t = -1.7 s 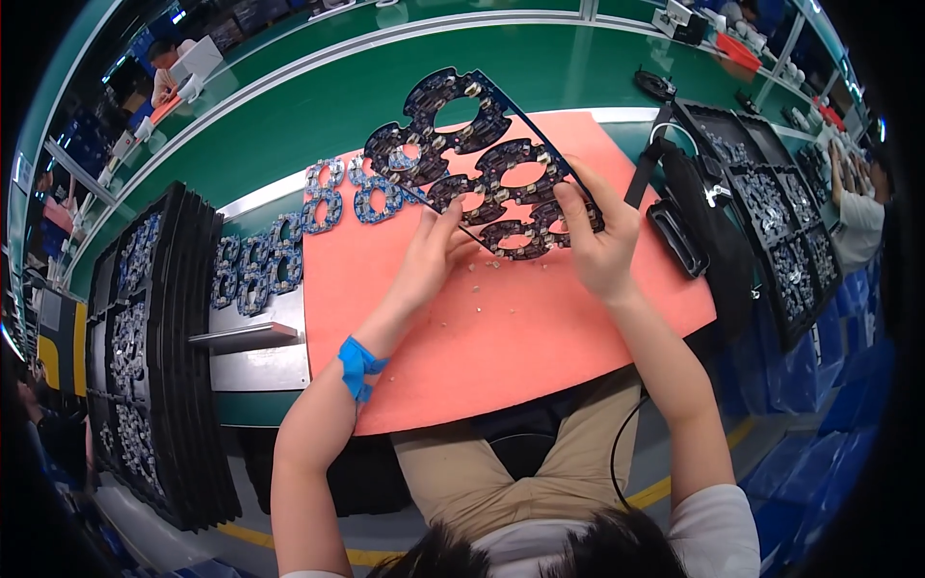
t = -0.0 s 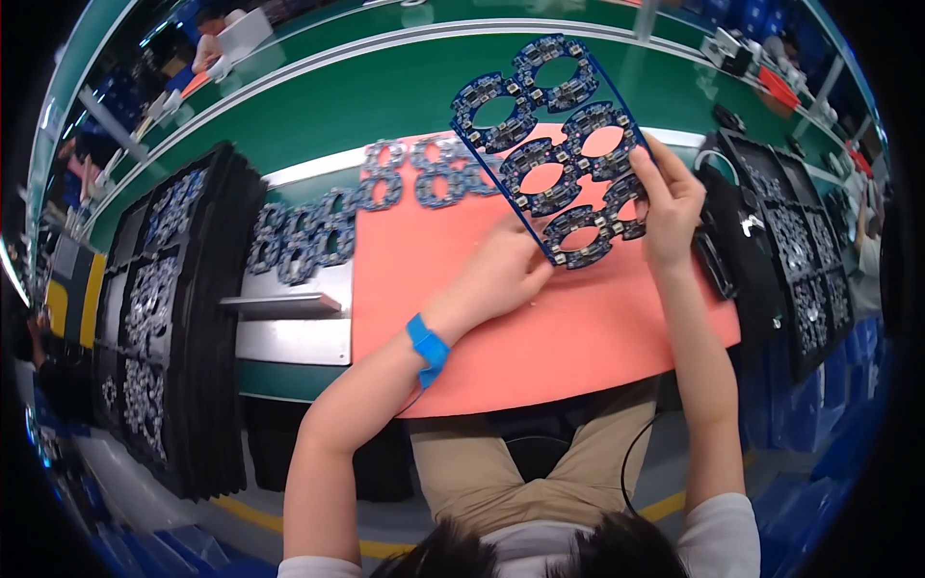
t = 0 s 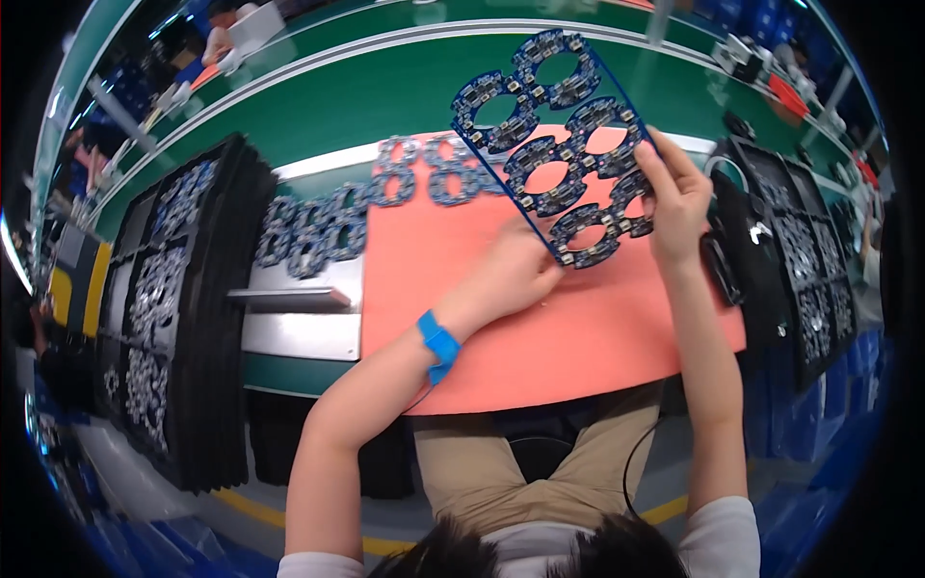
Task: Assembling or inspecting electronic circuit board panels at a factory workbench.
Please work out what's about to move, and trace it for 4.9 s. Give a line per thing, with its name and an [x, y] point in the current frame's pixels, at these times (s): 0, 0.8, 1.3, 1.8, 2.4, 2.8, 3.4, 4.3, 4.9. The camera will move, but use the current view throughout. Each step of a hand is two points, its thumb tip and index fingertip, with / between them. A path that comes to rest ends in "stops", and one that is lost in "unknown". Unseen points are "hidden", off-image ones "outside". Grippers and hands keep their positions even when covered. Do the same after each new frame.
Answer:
blue circuit board panel: [559, 147] [465, 171] [475, 175] [472, 175] [433, 199] [475, 171] [572, 132] [629, 108] [637, 102]
left hand: [554, 260]/[573, 224] [744, 245]/[739, 248] [738, 242]/[739, 227] [746, 240]/[743, 232] [712, 253]/[713, 218] [703, 261]/[707, 228] [721, 200]/[719, 189] [671, 135]/[626, 83] [662, 142]/[622, 85]
right hand: [639, 147]/[633, 128] [484, 69]/[448, 43] [491, 66]/[457, 41] [492, 67]/[459, 44] [462, 131]/[451, 119] [510, 89]/[485, 85] [608, 47]/[570, 32] [666, 87]/[650, 80] [711, 23]/[697, 14]

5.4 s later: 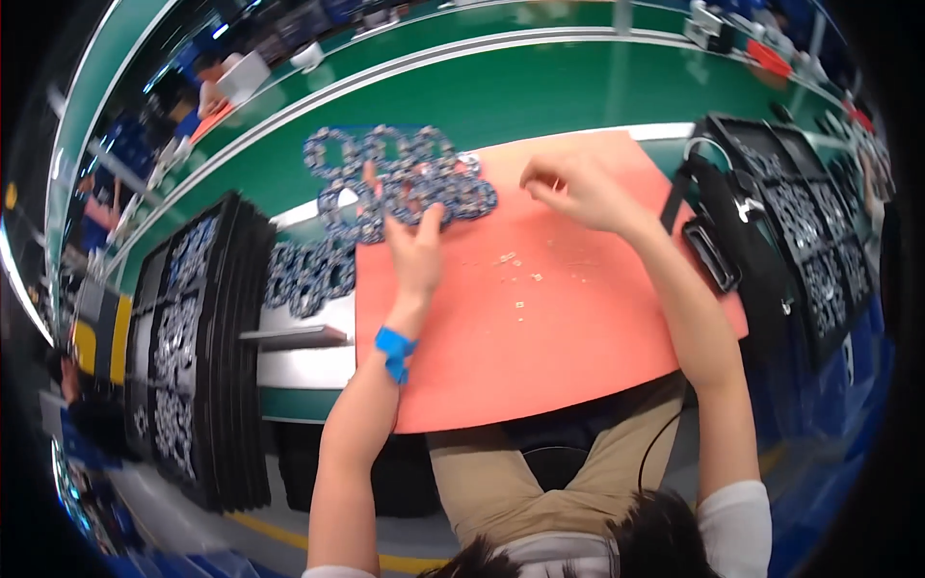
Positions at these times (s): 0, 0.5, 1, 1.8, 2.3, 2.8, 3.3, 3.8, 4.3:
blue circuit board panel: [397, 181] [404, 175] [431, 178] [411, 179] [403, 182] [423, 187] [444, 203] [462, 208] [474, 206]
left hand: [438, 207]/[370, 164] [439, 213]/[399, 165] [446, 213]/[429, 173] [402, 203]/[384, 187] [398, 199]/[387, 191] [411, 205]/[405, 186] [415, 214]/[413, 205] [452, 220]/[443, 203] [471, 214]/[463, 198]
right hand: [534, 187]/[528, 184] [512, 231]/[507, 222] [327, 345]/[324, 338] [644, 234]/[644, 229] [628, 232]/[625, 227] [675, 230]/[675, 223] unknown

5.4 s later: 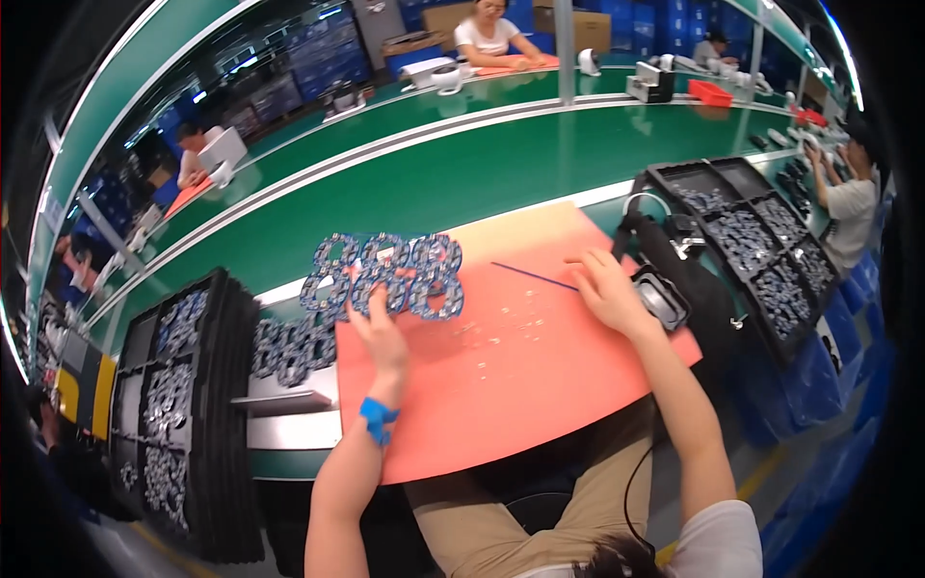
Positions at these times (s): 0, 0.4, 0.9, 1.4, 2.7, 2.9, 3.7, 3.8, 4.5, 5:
thin blue board edge strip: [535, 276] [528, 278] [491, 273] [439, 343] [490, 304] [493, 301] [500, 307] [498, 317] [498, 317] [490, 327]
left hand: [375, 291]/[368, 277] [367, 290]/[357, 279] [353, 285]/[332, 273] [355, 286]/[333, 271] [367, 283]/[350, 269] [369, 283]/[354, 269] stops
right hand: [581, 277]/[574, 263] [577, 289]/[577, 285] [537, 276]/[540, 270] [489, 317]/[487, 314] [547, 291]/[541, 289] [551, 292]/[544, 290] [558, 314]/[551, 309] [556, 321]/[548, 316] [558, 329]/[549, 322] [551, 336]/[541, 330]

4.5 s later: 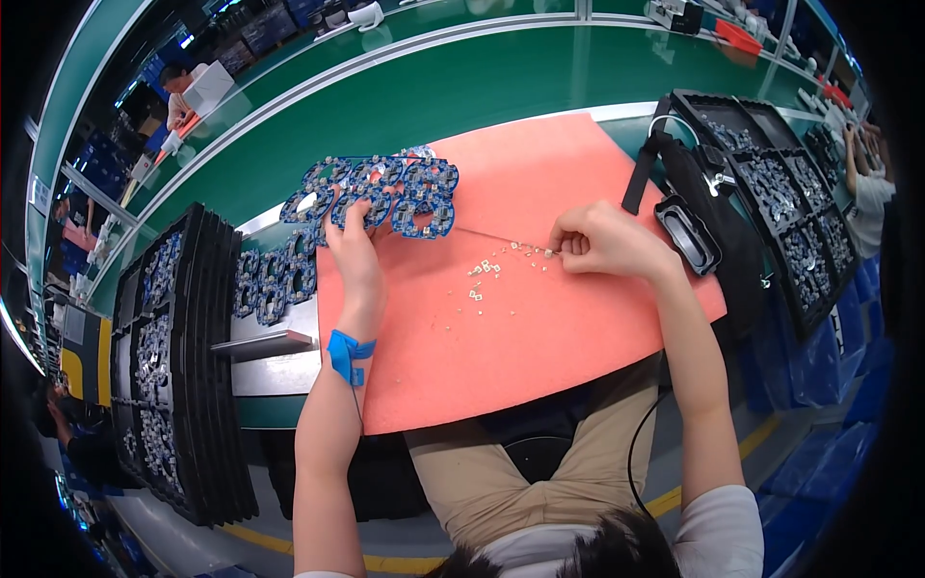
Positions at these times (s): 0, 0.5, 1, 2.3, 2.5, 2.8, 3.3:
thin blue board edge strip: [504, 240] [495, 251] [489, 268] [491, 310] [475, 307] [419, 355] [408, 350]
small white scraps: [499, 267] [498, 274] [496, 282] [495, 316] [487, 320] stops
right hand: [573, 257]/[564, 248] [565, 265]/[554, 257] [560, 276]/[550, 270] [563, 297]/[553, 293] [546, 284]/[536, 277] [467, 307]/[464, 300] [452, 303]/[445, 297]

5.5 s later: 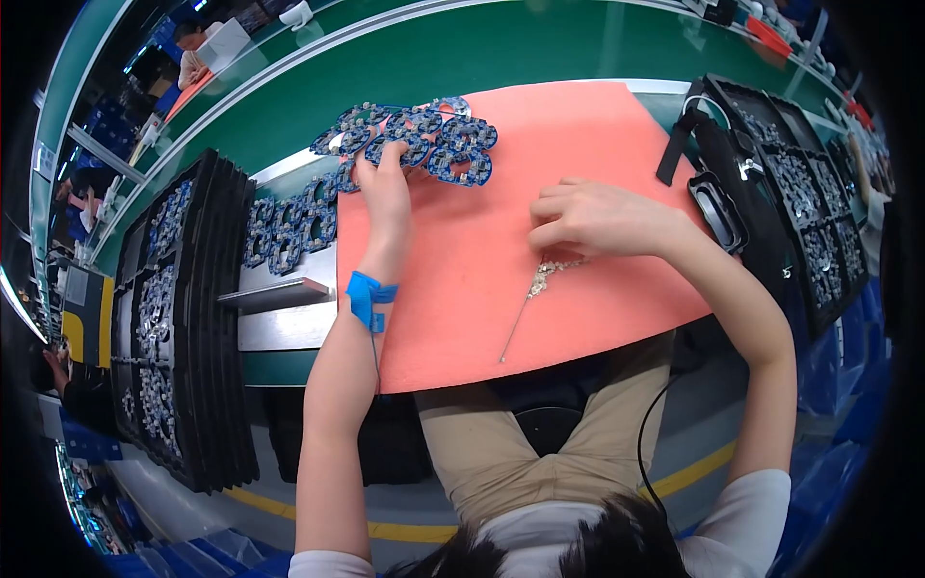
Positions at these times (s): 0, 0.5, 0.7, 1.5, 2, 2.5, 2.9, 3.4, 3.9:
blue circuit board panel: [409, 142] [413, 144] [412, 144] [418, 143] [418, 144] [422, 144] [420, 146] [422, 146] [454, 156]
thin blue board edge strip: [520, 314] [559, 242] [545, 259] [534, 301] [537, 292] [511, 341] [507, 354] [514, 370] hidden
small white scraps: [546, 273] [548, 272] [548, 274] [540, 308] [537, 325] [527, 348] [527, 362] [519, 376] hidden
left hand: [400, 141]/[383, 125] [403, 142]/[387, 124] [401, 140]/[389, 124] [409, 143]/[403, 129] [410, 141]/[402, 123] [412, 141]/[401, 122] [415, 140]/[408, 122] [417, 138]/[412, 125] [415, 137]/[435, 119]
right hand: [562, 253]/[554, 245] [625, 268]/[619, 259] [615, 282]/[607, 272] [609, 317]/[600, 308] [605, 318]/[601, 309] [588, 347]/[582, 341] [588, 354]/[582, 349] [593, 363]/[586, 359] [598, 370]/[589, 367]

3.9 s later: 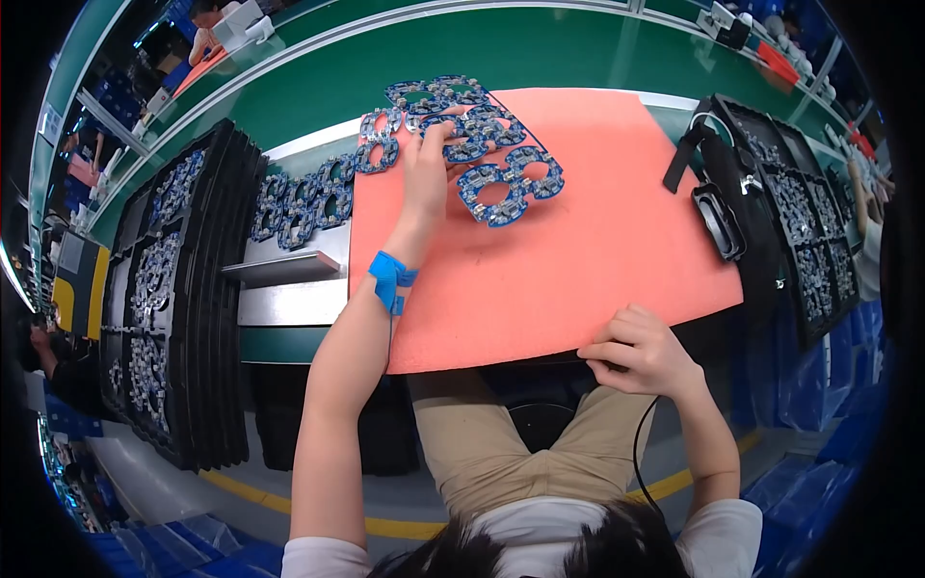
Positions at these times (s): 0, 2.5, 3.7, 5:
blue circuit board panel: [477, 144] [268, 186] [232, 226] [258, 214]
left hand: [443, 123]/[461, 109] [519, 167]/[526, 147] [528, 197]/[517, 194] [529, 203]/[515, 202]
right hand: [600, 359]/[594, 353] [292, 141]/[326, 120] [210, 193]/[238, 171] [240, 172]/[268, 148]

